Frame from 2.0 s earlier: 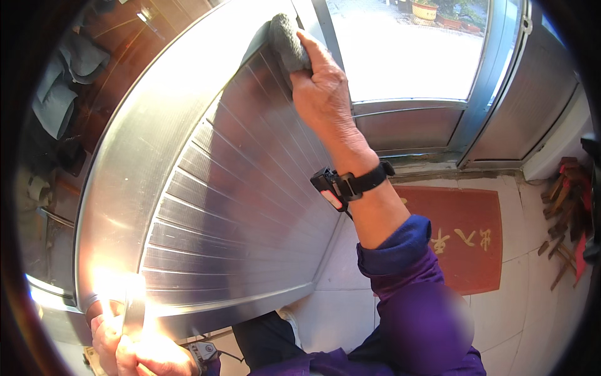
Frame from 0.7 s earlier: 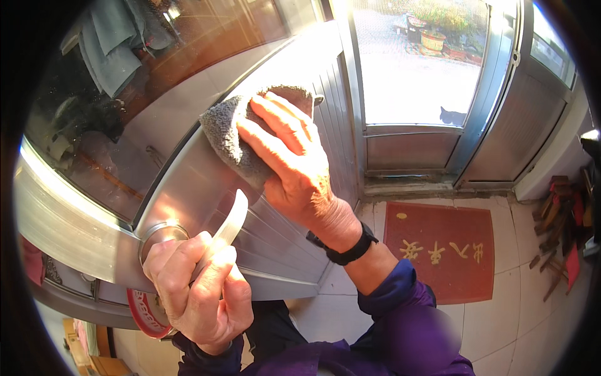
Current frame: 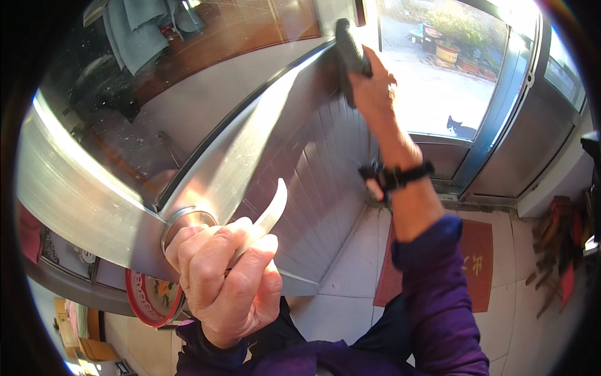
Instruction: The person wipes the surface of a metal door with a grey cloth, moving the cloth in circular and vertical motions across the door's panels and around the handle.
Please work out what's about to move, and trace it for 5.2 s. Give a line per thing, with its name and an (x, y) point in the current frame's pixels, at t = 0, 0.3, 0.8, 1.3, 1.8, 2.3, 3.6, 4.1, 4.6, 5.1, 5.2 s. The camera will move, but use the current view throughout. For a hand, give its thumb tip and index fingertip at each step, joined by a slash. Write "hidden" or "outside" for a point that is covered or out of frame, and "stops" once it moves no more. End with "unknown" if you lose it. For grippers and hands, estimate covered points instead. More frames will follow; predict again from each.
grey cloth: (350, 56) (258, 144) (252, 182) (299, 110) (378, 84) (374, 67) (325, 140) (360, 179) (307, 190) (288, 219) (268, 223)
left hand: (274, 262)/(268, 243) (257, 270)/(262, 249) (265, 257)/(264, 245) (269, 266)/(262, 248) (267, 268)/(260, 254) (269, 278)/(256, 260) (247, 278)/(244, 251) (239, 282)/(234, 250) (227, 281)/(227, 243) (221, 278)/(232, 242) (220, 274)/(233, 239)
right hand: (348, 74)/(356, 49) (274, 167)/(262, 116) (275, 191)/(262, 154) (314, 95)/(314, 80) (395, 72)/(400, 71) (378, 76)/(385, 60) (324, 176)/(315, 160) (360, 182)/(367, 168) (316, 208)/(321, 182) (298, 238)/(306, 209) (282, 246)/(289, 211)

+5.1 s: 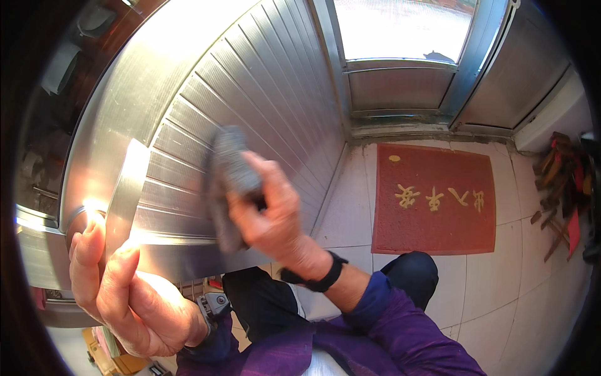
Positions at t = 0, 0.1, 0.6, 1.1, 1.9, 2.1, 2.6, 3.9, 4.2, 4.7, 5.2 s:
grey cloth: (231, 180) (200, 193) (300, 231) (297, 270) (299, 270) (303, 268) (300, 267) (169, 265) (144, 265) (152, 276) hidden
left hand: (122, 283)/(115, 240) (121, 279)/(116, 237) (120, 255)/(135, 224) (288, 279)/(279, 255) (295, 269)/(297, 259) (299, 266)/(300, 257) (296, 268)/(297, 258) (159, 272)/(146, 255) (154, 265)/(137, 245) (175, 285)/(148, 237) (298, 262)/(292, 243)
right hand: (249, 200)/(249, 164) (227, 215)/(217, 172) (305, 229)/(307, 219) (307, 269)/(297, 252) (310, 272)/(302, 249) (303, 331)/(277, 319) outside (320, 268)/(306, 260) (312, 273)/(292, 261) (307, 275)/(283, 259) (309, 273)/(289, 256)

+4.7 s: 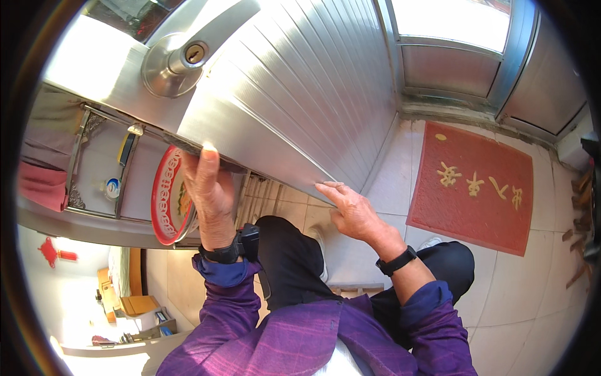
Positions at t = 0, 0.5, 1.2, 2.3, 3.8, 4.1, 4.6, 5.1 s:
grey cloth: (193, 149) hidden hidden hidden (45, 105) hidden (77, 44) (195, 119)
left hand: (212, 153)/(200, 120) (334, 203)/(331, 185) (347, 207)/(351, 197) (346, 203)/(349, 198) (63, 116)/(48, 107) unknown
right hand: (341, 209)/(320, 186) (342, 206)/(327, 184) (344, 205)/(335, 187) (339, 207)/(329, 188) (347, 209)/(328, 187) (348, 209)/(330, 187) stops

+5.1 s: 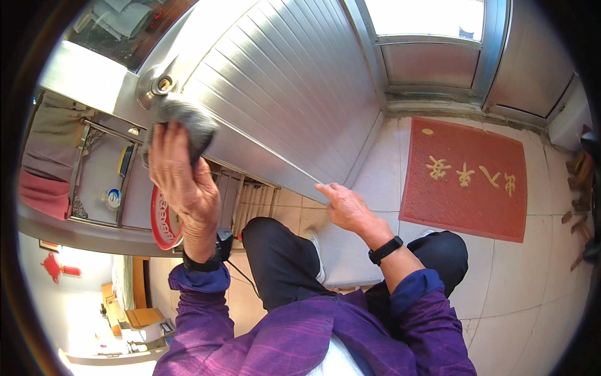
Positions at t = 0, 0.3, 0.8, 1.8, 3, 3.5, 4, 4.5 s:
grey cloth: (183, 125) (255, 146) (325, 164) (242, 91) (364, 135) (374, 100) (377, 123) (331, 6)
left hand: (199, 148)/(186, 124) (266, 173)/(269, 150) (322, 189)/(319, 165) (279, 191)/(277, 180) (285, 205)/(280, 200) (287, 211)/(284, 207) stops
right hand: (335, 204)/(320, 187) (322, 206)/(311, 183) (323, 185)/(320, 175) (263, 116)/(249, 87) (364, 145)/(369, 132) (374, 110)/(378, 97) (377, 126)/(378, 119) (338, 11)/outside

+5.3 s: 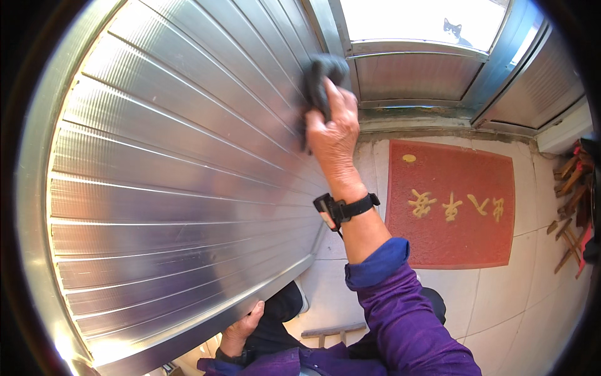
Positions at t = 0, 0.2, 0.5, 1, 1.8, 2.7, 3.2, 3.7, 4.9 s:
grey cloth: (324, 83) (341, 148) (330, 118) (255, 123) (256, 159) (318, 235) (284, 227) (116, 301) outside
left hand: (262, 304)/(257, 300) (262, 304)/(258, 302) (261, 304)/(256, 299) (260, 302)/(255, 296) (262, 301)/(259, 293) (268, 300)/(263, 295) (264, 292)/(259, 285) (271, 291)/(261, 278) (286, 302)/(279, 293)
right hand: (319, 114)/(325, 84) (337, 155)/(346, 139) (325, 136)/(334, 114) (275, 174)/(270, 134) (267, 206)/(267, 171) (320, 241)/(326, 227) (287, 247)/(290, 225) (175, 311)/(128, 319) outside

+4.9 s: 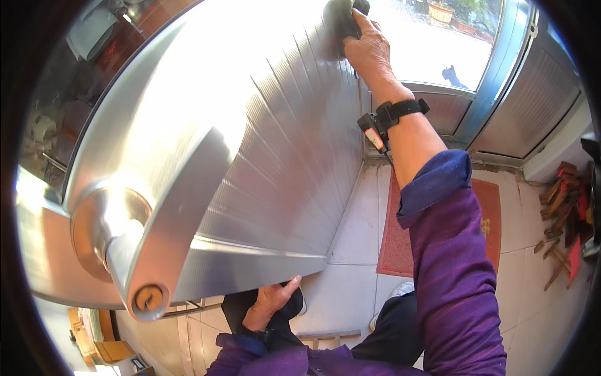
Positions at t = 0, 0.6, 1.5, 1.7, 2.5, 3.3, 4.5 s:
grey cloth: (344, 19) (329, 256) (327, 273) (326, 272) (316, 277) (317, 290) (314, 298)
left hand: (299, 278)/(293, 270) (304, 277)/(297, 266) (320, 292)/(324, 278) (314, 293)/(321, 273) (310, 284)/(312, 271) (308, 284)/(311, 271) (305, 281)/(307, 273)
right hand: (347, 39)/(353, 11) (332, 255)/(332, 248) (336, 279)/(326, 265) (336, 277)/(326, 263) (330, 279)/(323, 260) (327, 275)/(322, 262) (323, 277)/(319, 270)

